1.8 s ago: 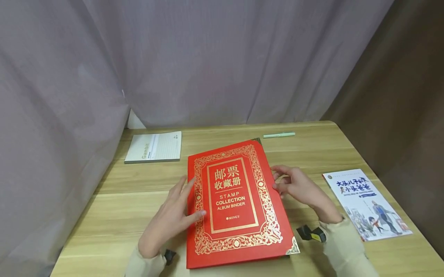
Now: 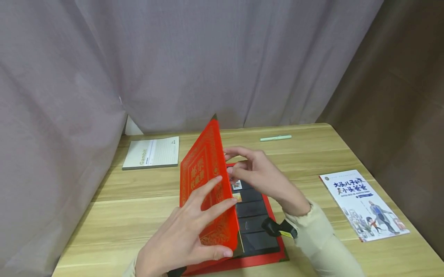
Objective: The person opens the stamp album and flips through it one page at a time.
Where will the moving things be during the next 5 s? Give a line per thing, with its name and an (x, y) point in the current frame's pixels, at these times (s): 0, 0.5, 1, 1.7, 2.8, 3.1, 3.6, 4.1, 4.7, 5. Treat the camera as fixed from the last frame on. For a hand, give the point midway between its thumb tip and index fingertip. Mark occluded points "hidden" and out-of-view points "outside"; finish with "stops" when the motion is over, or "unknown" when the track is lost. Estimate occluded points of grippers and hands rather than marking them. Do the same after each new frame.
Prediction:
red stamp album binder: (225, 204) (221, 208) (219, 209) (218, 209) (193, 211) (187, 213) (182, 215) stops
left hand: (243, 223) (232, 232) (223, 231) (199, 229) (130, 228) (101, 235) (69, 244) (64, 243) (72, 248) (76, 241)
right hand: (232, 162) (220, 162) (234, 167) (249, 176) stops

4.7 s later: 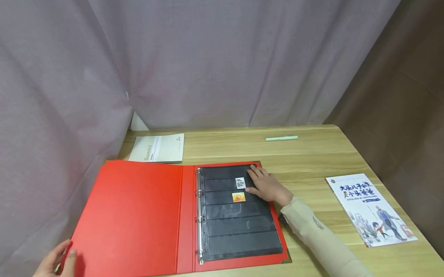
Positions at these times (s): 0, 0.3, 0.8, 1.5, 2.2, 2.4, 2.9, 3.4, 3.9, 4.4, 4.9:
left hand: (77, 241) (82, 235) (116, 209) (177, 193) (183, 204) (184, 208) (187, 211) stops

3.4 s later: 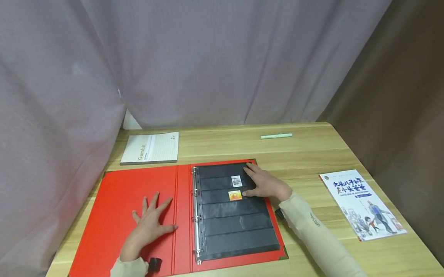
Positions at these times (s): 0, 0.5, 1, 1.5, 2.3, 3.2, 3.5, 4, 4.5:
right hand: (251, 179) (251, 180) (250, 181) (249, 178) (259, 175) (266, 187) (267, 190) (264, 194) (259, 188)

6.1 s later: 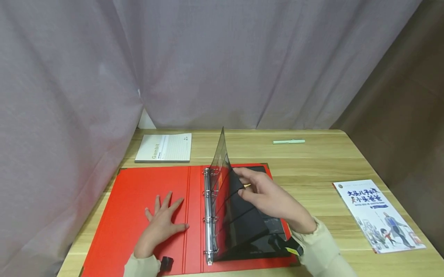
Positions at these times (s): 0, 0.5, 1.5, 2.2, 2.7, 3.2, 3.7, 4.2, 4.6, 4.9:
right hand: (242, 179) (239, 175) (215, 182) (204, 186) (225, 179) (248, 173) (261, 165) (264, 165) (262, 172) (262, 176)

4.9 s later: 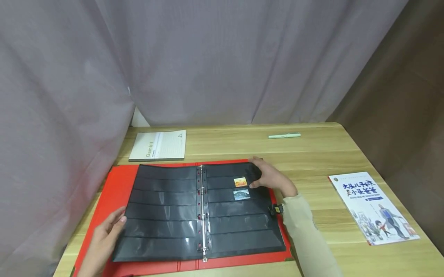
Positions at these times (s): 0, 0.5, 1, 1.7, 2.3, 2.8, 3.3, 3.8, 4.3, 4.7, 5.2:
left hand: (135, 210) (135, 213) (139, 212) (173, 202) (181, 208) (182, 210) (184, 213) stops
right hand: (257, 172) (257, 176) (257, 177) (257, 178) (257, 179) (261, 175) (268, 178) (275, 182) (274, 177) (268, 174) (260, 169)

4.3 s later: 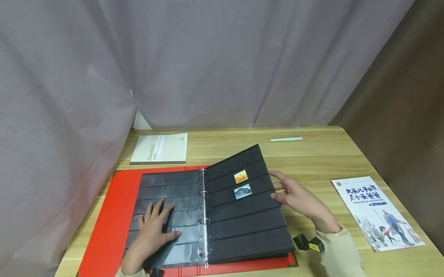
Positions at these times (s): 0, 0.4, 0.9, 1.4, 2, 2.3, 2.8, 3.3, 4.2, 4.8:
left hand: (185, 218) (185, 218) (186, 218) (186, 218) (186, 218) (185, 216) (180, 206) (193, 194) (196, 194) (177, 201)
right hand: (277, 181) (271, 178) (263, 173) (252, 169) (242, 165) (239, 166) (231, 166) (220, 170) (219, 179) (245, 171)

